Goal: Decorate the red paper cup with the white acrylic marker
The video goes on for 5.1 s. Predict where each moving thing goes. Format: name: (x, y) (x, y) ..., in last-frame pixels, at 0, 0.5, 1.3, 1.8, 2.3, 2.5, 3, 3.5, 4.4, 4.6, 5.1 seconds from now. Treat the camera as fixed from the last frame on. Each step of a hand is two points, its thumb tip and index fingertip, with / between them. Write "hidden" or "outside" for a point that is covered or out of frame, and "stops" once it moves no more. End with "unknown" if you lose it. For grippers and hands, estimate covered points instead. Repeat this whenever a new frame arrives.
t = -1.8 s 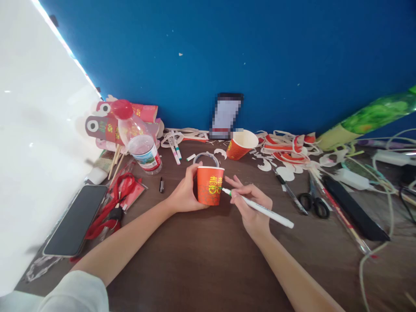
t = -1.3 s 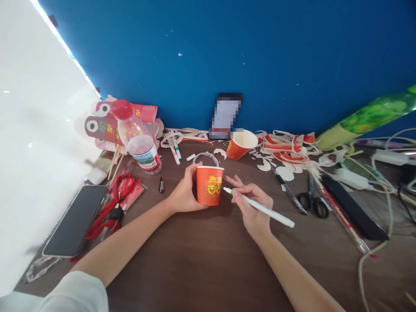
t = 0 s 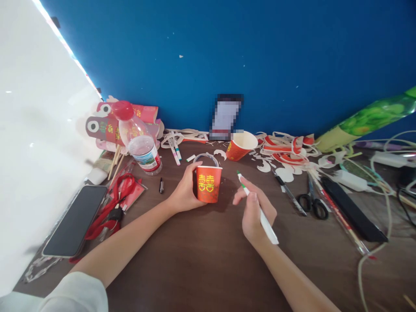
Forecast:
white marker with green band: (259, 211) (245, 216) (243, 223) (246, 222) (247, 220) (247, 219) (252, 222) (244, 222) (248, 221) (250, 221) (252, 223)
left hand: (213, 201)/(202, 162) (213, 200)/(206, 164) (211, 198)/(208, 171) stops
right hand: (250, 192)/(241, 179) (223, 201)/(225, 201) (220, 207)/(222, 209) (224, 204)/(226, 208) (223, 203)/(227, 207) (225, 202)/(228, 206) (228, 203)/(232, 207) (222, 204)/(226, 208) (226, 202)/(229, 206) stops

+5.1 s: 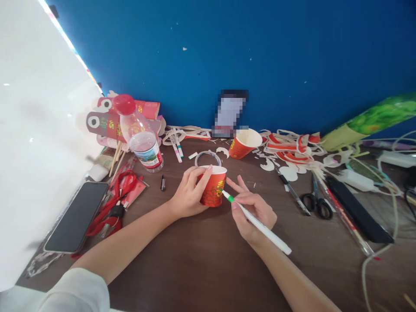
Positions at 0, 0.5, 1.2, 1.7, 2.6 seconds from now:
white marker with green band: (257, 222) (251, 223) (256, 222) (255, 220) (244, 193)
left hand: (217, 197)/(212, 167) (215, 196)/(213, 169) (217, 197)/(214, 169) (217, 197)/(213, 169) (217, 206)/(213, 163)
right hand: (232, 202)/(235, 206) (227, 204)/(230, 207) (231, 201)/(234, 205) (231, 199)/(235, 203) (218, 204)/(235, 183)

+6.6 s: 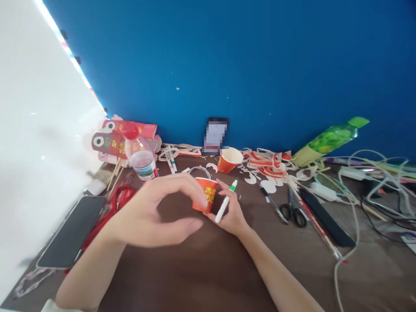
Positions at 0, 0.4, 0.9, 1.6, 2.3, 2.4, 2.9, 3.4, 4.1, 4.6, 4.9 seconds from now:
white marker with green band: (226, 202) (229, 200) (241, 214) (239, 224) (232, 221) (232, 221) (240, 221) (239, 218) (241, 219) (233, 220) (236, 219)
left hand: (194, 227)/(200, 218) (199, 213)/(204, 170) (202, 203)/(198, 167) (207, 205)/(202, 174) (211, 204)/(206, 179) stops
right hand: (205, 211)/(218, 194) (207, 210)/(221, 190) (238, 210)/(228, 192) (217, 208)/(218, 209) (213, 206)/(213, 205) (214, 206)/(214, 205) (221, 204)/(221, 206) (220, 203)/(220, 205) (223, 202)/(224, 203) (215, 205)/(215, 205) (218, 203)/(218, 205)

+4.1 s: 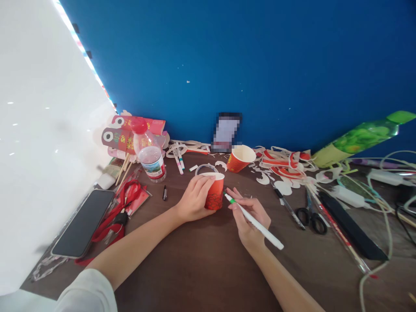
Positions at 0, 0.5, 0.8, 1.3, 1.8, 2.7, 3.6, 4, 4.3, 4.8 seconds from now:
white marker with green band: (254, 222) (244, 223) (248, 222) (244, 228) (244, 228) (250, 227) (254, 226) (246, 226) (247, 224) (256, 221)
left hand: (217, 202)/(215, 177) (220, 203)/(216, 178) (219, 203)/(215, 178) (217, 205)/(218, 178) (217, 203)/(218, 181) (217, 204)/(219, 183) stops
right hand: (234, 203)/(235, 204) (225, 206)/(226, 205) (228, 204)/(229, 205) (224, 209)/(225, 208) (225, 209)/(225, 208) (230, 207)/(231, 209) (233, 205)/(235, 206) (227, 207)/(227, 208) (227, 205)/(228, 206) (236, 201)/(236, 203)

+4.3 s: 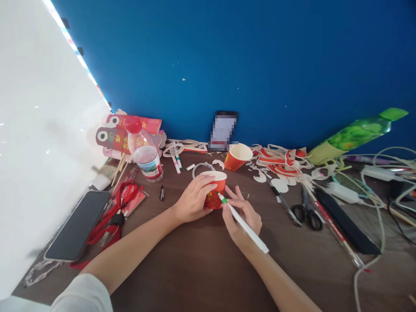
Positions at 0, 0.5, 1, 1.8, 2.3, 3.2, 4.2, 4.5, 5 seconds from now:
white marker with green band: (244, 223) (252, 219) (251, 221) (250, 221) (252, 222) (248, 221) (243, 223) (245, 223) (251, 220)
left hand: (214, 204)/(217, 185) (214, 203)/(216, 185) (213, 202)/(214, 178) (211, 201)/(213, 178) (211, 201)/(213, 178) (211, 200)/(214, 179) (215, 201)/(216, 179) (214, 201)/(216, 179) (208, 197)/(207, 170)
right hand: (224, 204)/(225, 204) (233, 200)/(233, 201) (231, 202)/(231, 205) (230, 202)/(232, 203) (231, 202)/(233, 205) (228, 202)/(228, 203) (225, 204)/(226, 204) (227, 204)/(228, 204) (237, 202)/(236, 197)

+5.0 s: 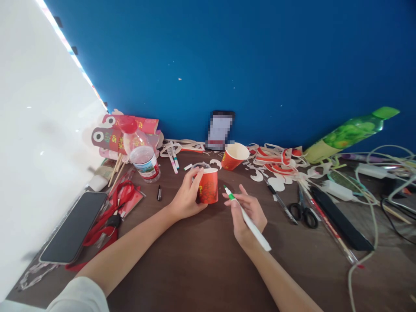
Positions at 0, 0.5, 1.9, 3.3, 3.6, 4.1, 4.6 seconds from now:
white marker with green band: (248, 218) (236, 221) (237, 220) (236, 222) (237, 223) (232, 221) (236, 220)
left hand: (206, 197)/(204, 169) (208, 197)/(207, 172) (207, 200)/(211, 182) stops
right hand: (234, 201)/(232, 196) (220, 206)/(220, 201) (222, 205)/(221, 202) (221, 206)/(221, 205) (220, 206)/(220, 203) (218, 205)/(218, 202) (221, 204)/(222, 203)

